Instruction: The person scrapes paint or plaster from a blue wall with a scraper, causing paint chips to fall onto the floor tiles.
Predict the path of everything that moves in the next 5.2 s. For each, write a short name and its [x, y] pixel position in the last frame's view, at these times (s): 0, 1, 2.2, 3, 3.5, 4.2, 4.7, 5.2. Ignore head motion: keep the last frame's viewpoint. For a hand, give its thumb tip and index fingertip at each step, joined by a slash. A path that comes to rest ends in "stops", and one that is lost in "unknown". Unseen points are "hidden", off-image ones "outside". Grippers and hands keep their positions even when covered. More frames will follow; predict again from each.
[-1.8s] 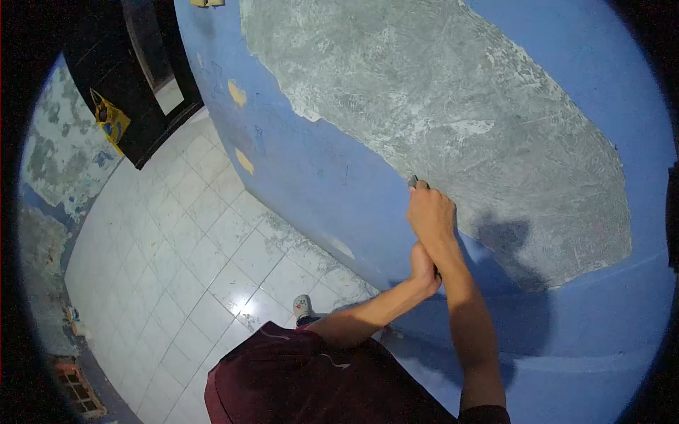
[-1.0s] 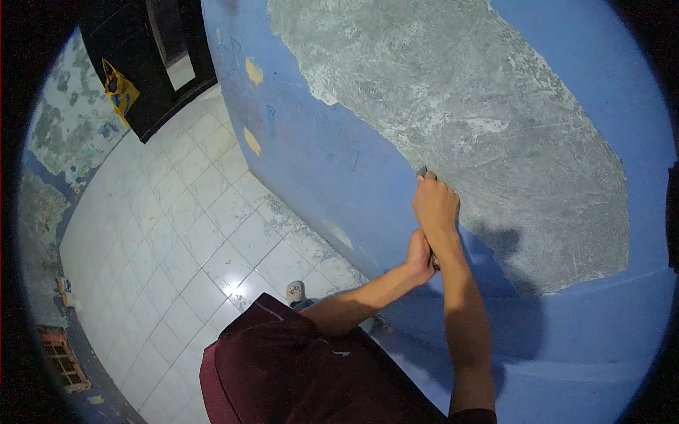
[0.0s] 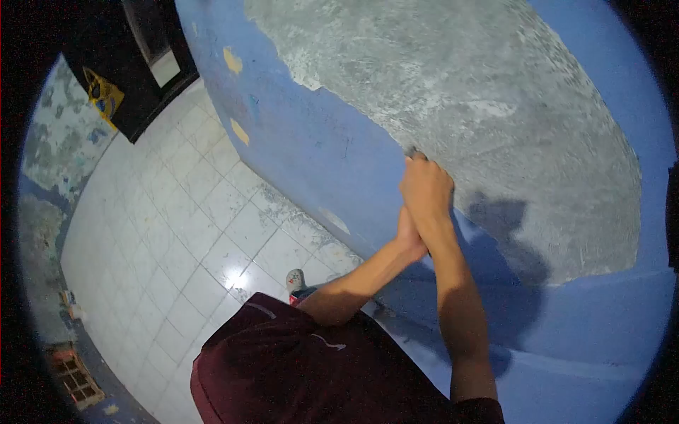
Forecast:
metal scraper with black handle: [419, 193] [417, 191] [421, 204] [421, 208] [421, 207] [402, 179] [423, 199] [422, 197]
left hand: [414, 189]/[431, 191] [424, 197]/[443, 199] [422, 199]/[438, 205] [417, 196]/[430, 210] [418, 197]/[431, 215] [394, 173]/[414, 172] [423, 194]/[441, 194] [421, 191]/[440, 192]
right hand: [407, 158]/[415, 164] [410, 159]/[417, 169] [413, 167]/[422, 177] [412, 165]/[420, 175] [411, 166]/[420, 175] [383, 144]/[392, 150] [411, 161]/[421, 171] [414, 163]/[420, 172]

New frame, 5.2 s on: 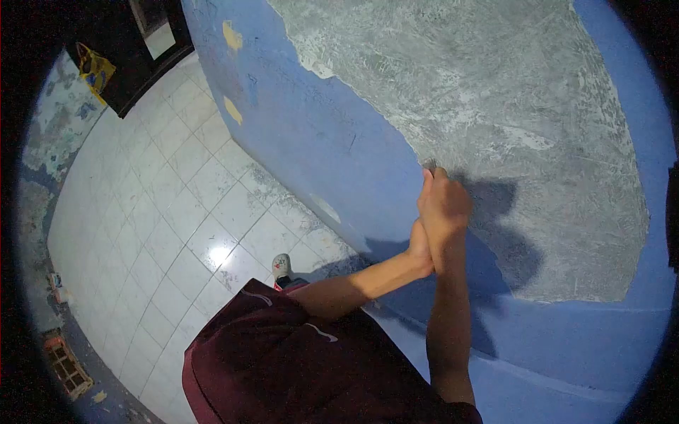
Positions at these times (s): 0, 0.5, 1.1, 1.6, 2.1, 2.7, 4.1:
left hand: [432, 203]/[451, 207] [422, 196]/[442, 203] [428, 205]/[444, 217] [428, 201]/[446, 211] [424, 197]/[443, 206] [423, 197]/[438, 214] [428, 202]/[436, 228]
right hand: [428, 175]/[433, 184] [420, 166]/[426, 175] [424, 171]/[431, 179] [423, 170]/[431, 177] [422, 165]/[431, 174] [418, 164]/[426, 171] [424, 168]/[429, 178]

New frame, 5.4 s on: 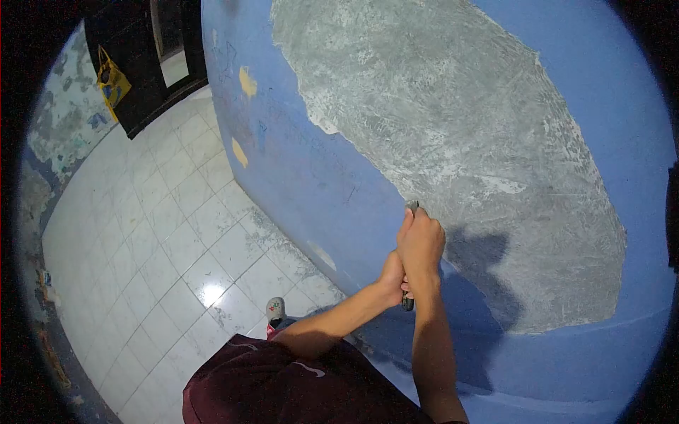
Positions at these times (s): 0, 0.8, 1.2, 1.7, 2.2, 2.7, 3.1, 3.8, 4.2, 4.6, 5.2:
left hand: [412, 248]/[424, 264] [414, 245]/[424, 263] [419, 243]/[420, 264] [419, 240]/[426, 258] [419, 239]/[424, 256] [412, 237]/[415, 257] [412, 238]/[412, 259] [410, 237]/[414, 257] [422, 238]/[424, 259] [416, 233]/[418, 255] [408, 233]/[416, 250]
right hand: [409, 212]/[414, 222] [410, 211]/[416, 220] [410, 208]/[416, 217] [409, 207]/[419, 213] [407, 205]/[415, 213] [403, 205]/[408, 213] [405, 204]/[411, 212] [405, 203]/[413, 214] [412, 207]/[420, 215] [405, 200]/[414, 209] [400, 203]/[409, 209]

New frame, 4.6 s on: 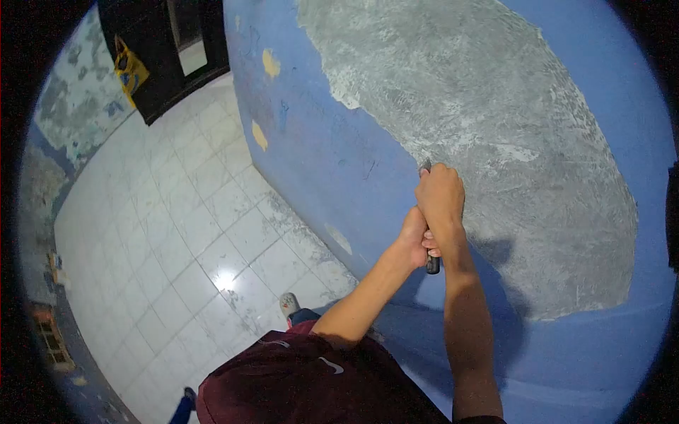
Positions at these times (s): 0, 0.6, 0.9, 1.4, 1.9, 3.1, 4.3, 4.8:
metal scraper with black handle: [431, 214] [428, 214] [431, 215] [434, 216] [429, 218] [424, 211] [430, 211] [364, 162]
left hand: [435, 203]/[437, 222] [427, 203]/[435, 218] [428, 201]/[438, 218] [435, 201]/[443, 216] [432, 205]/[444, 220] [429, 200]/[440, 213] [427, 200]/[445, 212] [362, 153]/[379, 153]
right hand: [424, 171]/[433, 181] [420, 174]/[428, 180] [419, 172]/[429, 176] [425, 171]/[434, 174] [425, 174]/[433, 180] [416, 167]/[425, 177] [417, 166]/[428, 174] [351, 124]/[361, 134]

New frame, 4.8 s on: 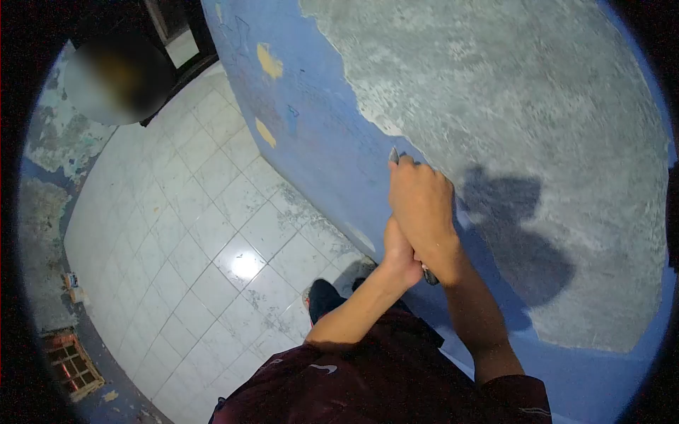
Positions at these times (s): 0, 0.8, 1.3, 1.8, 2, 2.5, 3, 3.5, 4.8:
metal scraper with black handle: [411, 215] [322, 171] [320, 144] [339, 123] [341, 124] [347, 123] [337, 126] [343, 121] [349, 119]
left hand: [407, 202]/[427, 199] [310, 183]/[317, 190] [297, 150]/[314, 142] [309, 119]/[338, 106] [297, 122]/[334, 113] [304, 117]/[344, 112] [300, 120]/[335, 117] [303, 118]/[327, 115] [310, 109]/[327, 111]
right hand: [394, 165]/[406, 176] [356, 147]/[341, 152] [361, 141]/[346, 134] [382, 138]/[364, 121] [381, 138]/[361, 119] [386, 135]/[359, 117] [389, 141]/[366, 120] [388, 138]/[357, 117] [397, 145]/[376, 119]

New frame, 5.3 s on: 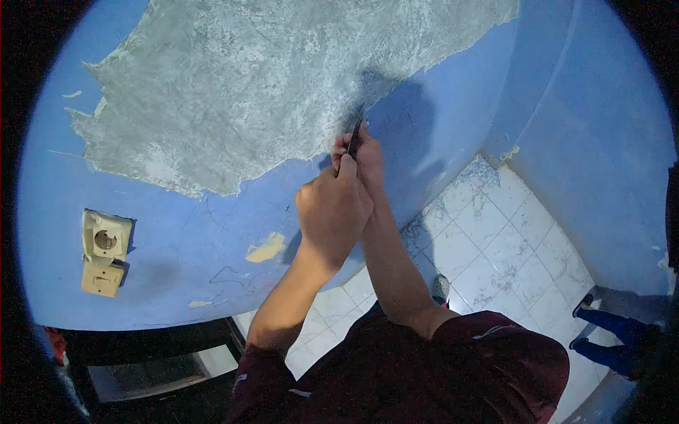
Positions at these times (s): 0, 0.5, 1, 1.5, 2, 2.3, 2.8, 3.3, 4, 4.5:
metal scraper with black handle: [350, 152] [367, 147] [351, 153] [346, 151] [362, 138] [356, 139] [368, 145] [364, 148] stops
left hand: [350, 176]/[348, 164] [379, 172]/[376, 151] [362, 179]/[359, 155] [348, 168]/[346, 162] [356, 164]/[355, 154] [359, 167]/[358, 154] [389, 175]/[385, 152] [376, 173]/[365, 162] [387, 170]/[370, 173] [385, 161]/[364, 165]
right hand: [367, 122]/[341, 136] [376, 120]/[363, 134] [359, 125]/[344, 139] [358, 122]/[334, 136] [373, 140]/[370, 142] [333, 153]/[364, 122] [355, 143]/[368, 122] [350, 148]/[358, 134] [345, 149]/[359, 123] [358, 131]/[360, 122]

